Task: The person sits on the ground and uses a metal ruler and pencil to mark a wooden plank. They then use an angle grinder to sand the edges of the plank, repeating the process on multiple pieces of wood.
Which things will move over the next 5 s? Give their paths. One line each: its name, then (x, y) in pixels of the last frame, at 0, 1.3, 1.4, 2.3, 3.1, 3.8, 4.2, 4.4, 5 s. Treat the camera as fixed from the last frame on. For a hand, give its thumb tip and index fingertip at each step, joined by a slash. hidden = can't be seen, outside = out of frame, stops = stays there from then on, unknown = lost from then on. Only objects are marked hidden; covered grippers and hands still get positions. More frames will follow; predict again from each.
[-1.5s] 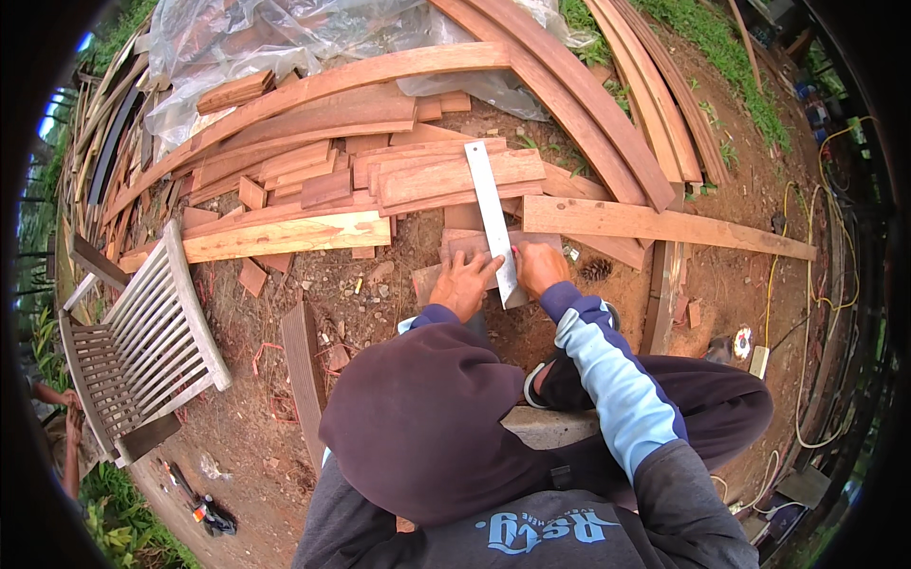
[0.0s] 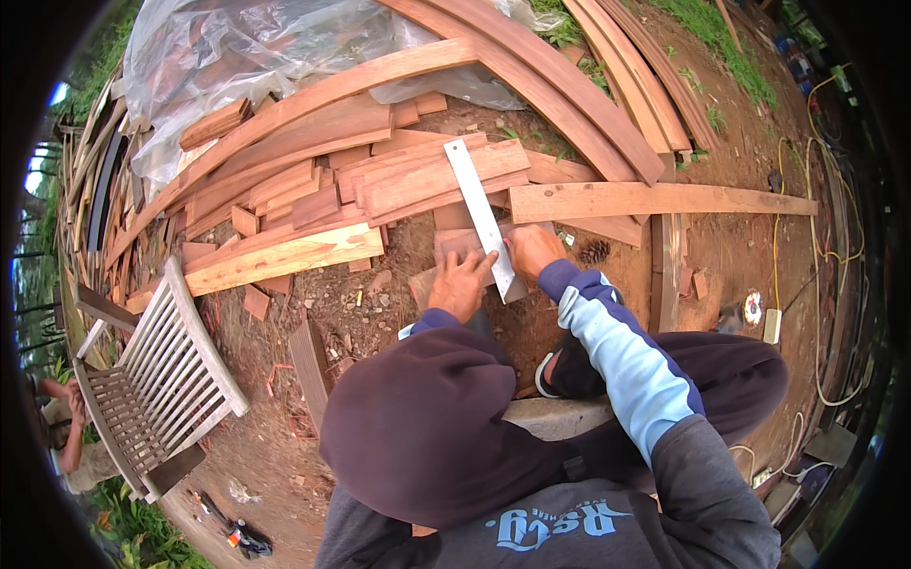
metal try square ruler: (481, 216) (489, 210) (520, 199) (346, 407) (329, 454) (329, 454) (329, 454) (329, 454) hidden
red pencil: (507, 240) (552, 254) (574, 252) hidden (424, 441) (333, 441) (344, 449) (343, 465) hidden
long light wooden plank: (666, 199) (666, 199) (666, 199) (666, 199) (666, 199) (666, 199) (666, 199) (666, 199) (698, 199)
short reddish wooden board: (468, 275) (475, 255) (495, 248) stops
left hand: (478, 290)/(495, 253) (468, 281)/(464, 228) (489, 274)/(483, 226) (382, 404)/(378, 400) (391, 508)/(338, 516) (345, 430)/(341, 438) (315, 428)/(312, 445) (201, 376)/(203, 371) (519, 208)/(501, 177)
right hand: (509, 247)/(516, 248) (534, 260)/(532, 262) (557, 254)/(555, 257) (519, 265)/(511, 268) (371, 528)/(365, 513) (663, 293)/(648, 262) (832, 317)/(828, 288) (816, 374)/(810, 358) (701, 316)/(690, 314)

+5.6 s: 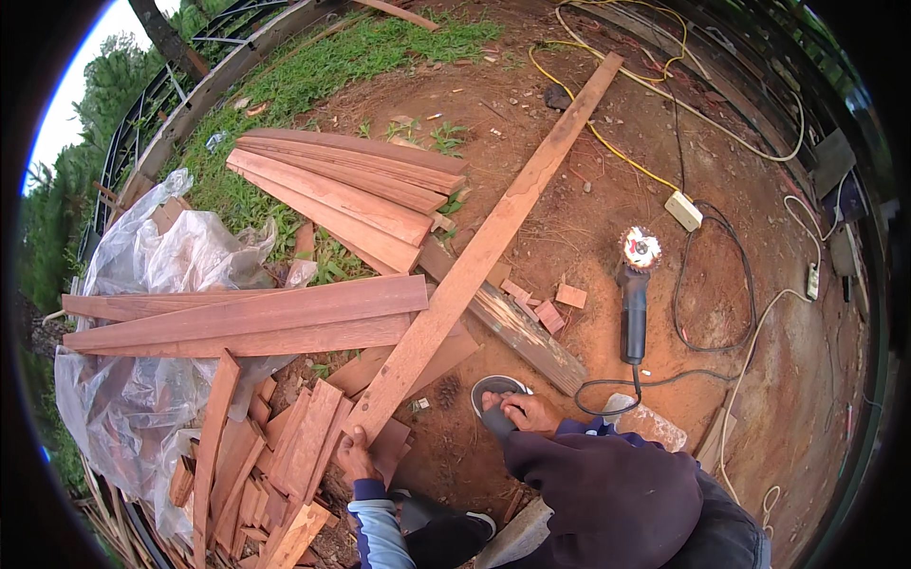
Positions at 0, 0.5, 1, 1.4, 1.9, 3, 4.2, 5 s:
long light wooden plank: (487, 245) (502, 226) (517, 227) (528, 227) (530, 230) (530, 200) stops
short reddish wooden board: (389, 450) (389, 450) (389, 450) (389, 450) (389, 450) (375, 475) (517, 342) (516, 339)
left hand: (355, 426)/(362, 429) (373, 412)/(375, 420) (404, 413)/(394, 416) (432, 405)/(423, 402) (445, 379)/(444, 381) (376, 463)/(352, 458) (526, 363)/(514, 322) (534, 380)/(504, 351)
right hand: (507, 411)/(504, 410) (505, 408)/(503, 407) (505, 408)/(503, 406) (506, 409)/(503, 406) (512, 408)/(509, 406) (515, 400)/(512, 400) (583, 463)/(580, 457) (622, 327)/(641, 324)

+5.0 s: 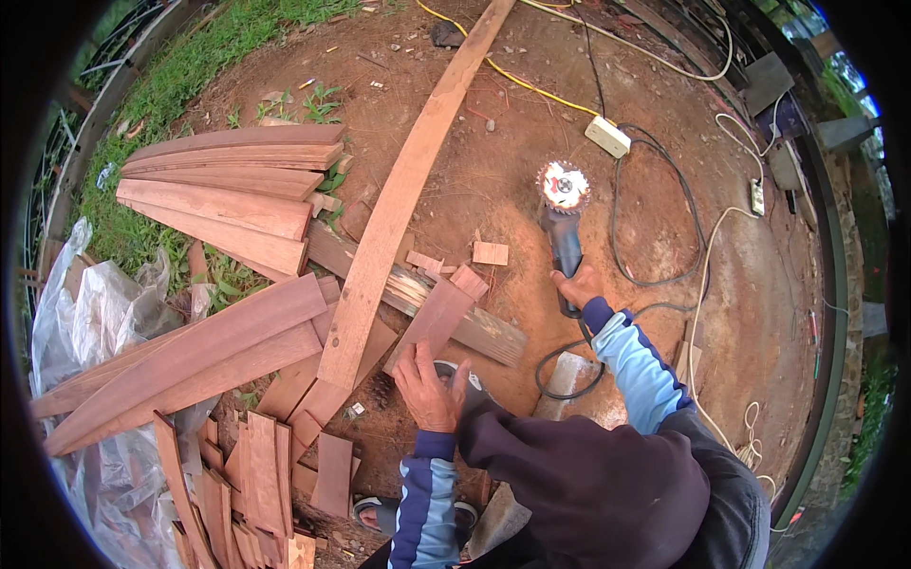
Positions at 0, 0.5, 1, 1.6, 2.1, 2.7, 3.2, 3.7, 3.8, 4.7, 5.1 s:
angle grinder: (564, 235) (562, 231) (475, 248) (524, 266) (545, 268) (552, 272) (543, 278) (547, 279) stops
left hand: (466, 362)/(423, 338) (479, 347)/(462, 334) (516, 304)/(497, 273) (547, 328)/(538, 285) (563, 321)/(557, 295) (570, 328)/(557, 290) (562, 335)/(555, 295) (567, 336)/(559, 303) (569, 336)/(561, 303) (538, 358)/(490, 311) (444, 351)/(403, 313)
right hand: (554, 273)/(576, 265) (550, 257)/(552, 259) (516, 331)/(527, 288) (556, 251)/(520, 263) (579, 245)/(540, 254) (597, 254)/(552, 252) (577, 257)/(538, 268) (578, 252)/(541, 258) (578, 250)/(541, 257) (547, 282)/(540, 275) (543, 278)/(542, 270)

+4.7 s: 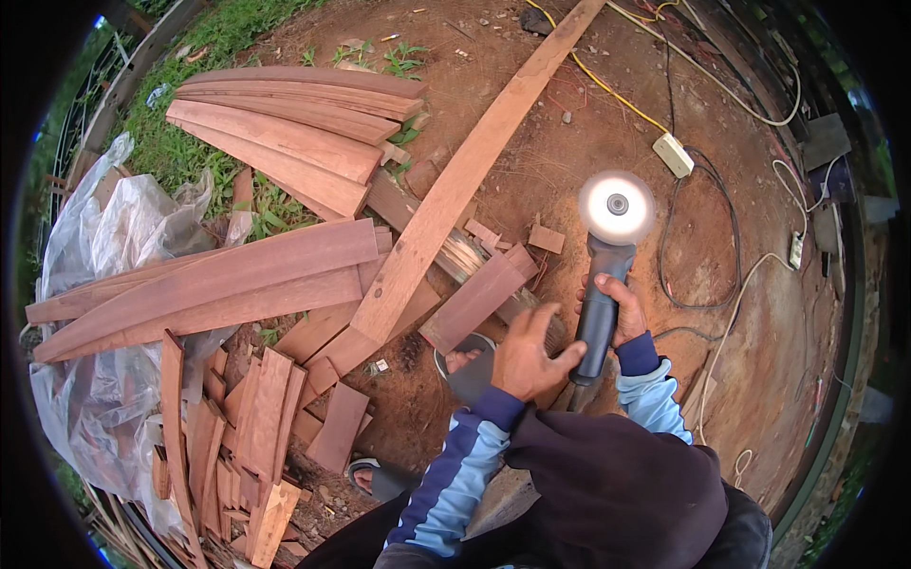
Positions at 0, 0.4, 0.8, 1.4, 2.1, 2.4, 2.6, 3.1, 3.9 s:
short reddish wooden board: (473, 303) (477, 294) (482, 293) stops
angle grinder: (606, 270) (604, 274) (598, 269) (586, 265) (584, 275) stops
left hand: (577, 350)/(543, 293) (482, 326)/(451, 279) (486, 323)/(464, 273) (486, 315)/(466, 270) stops
right hand: (602, 278)/(594, 271) (598, 274)/(596, 267) (586, 280)/(594, 261) (590, 294)/(609, 265) (591, 304)/(611, 275) stops

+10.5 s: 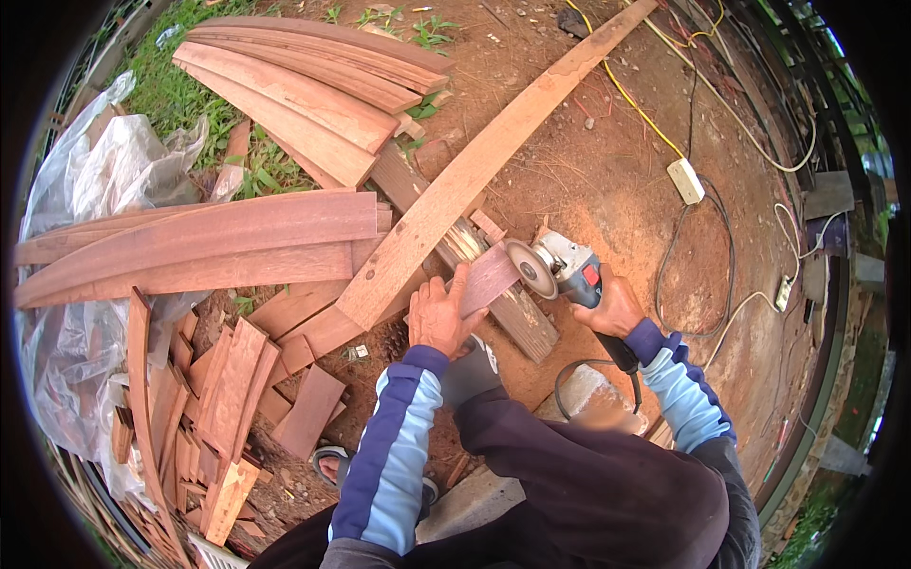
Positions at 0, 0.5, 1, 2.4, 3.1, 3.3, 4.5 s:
angle grinder: (575, 277) (575, 275) (574, 276) (575, 268) (575, 267) (574, 266) (608, 256)
right hand: (576, 306)/(598, 275) (575, 304)/(597, 274) (575, 305)/(596, 277) (571, 299)/(593, 272) (571, 298)/(593, 270) (571, 296)/(592, 269) (596, 275)/(613, 254)

